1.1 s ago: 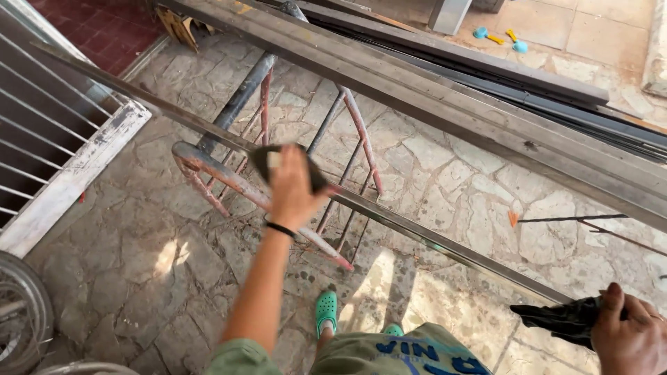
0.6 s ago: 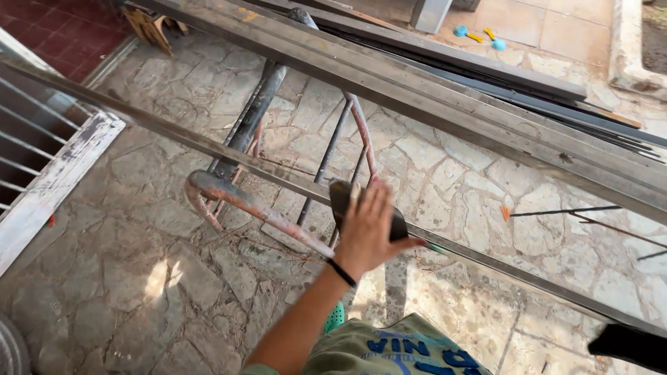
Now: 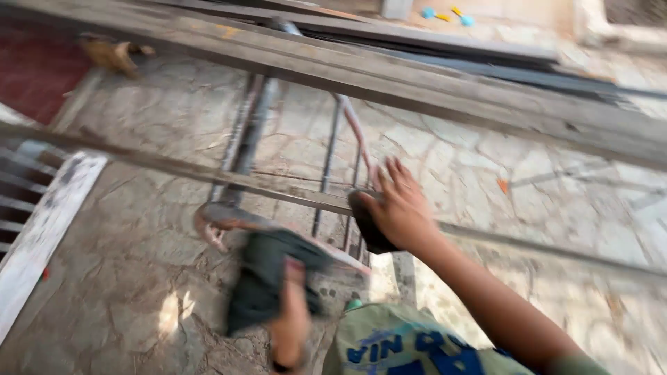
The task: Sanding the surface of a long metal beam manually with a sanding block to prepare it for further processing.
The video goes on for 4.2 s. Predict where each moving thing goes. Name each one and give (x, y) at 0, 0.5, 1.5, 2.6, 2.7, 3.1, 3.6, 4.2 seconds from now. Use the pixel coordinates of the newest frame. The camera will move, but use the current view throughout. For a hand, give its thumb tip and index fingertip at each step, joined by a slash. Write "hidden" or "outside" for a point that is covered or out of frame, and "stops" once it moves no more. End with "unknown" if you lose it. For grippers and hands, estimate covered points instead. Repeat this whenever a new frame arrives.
dark sanding pad: (375, 221) (475, 240) (389, 223) (413, 226) (406, 220) (398, 214) (392, 221) (467, 239)
dark green-black rag: (271, 281) (276, 142) stops
left hand: (297, 270)/(288, 255) (277, 154)/(266, 124) (271, 147)/(262, 129) (272, 148)/(265, 134) stops
right hand: (363, 199)/(373, 176) (443, 204)/(454, 196) (367, 196)/(363, 182) (368, 204)/(376, 192) (380, 204)/(379, 183) (365, 185)/(376, 183) (355, 183)/(367, 177) (419, 204)/(439, 191)

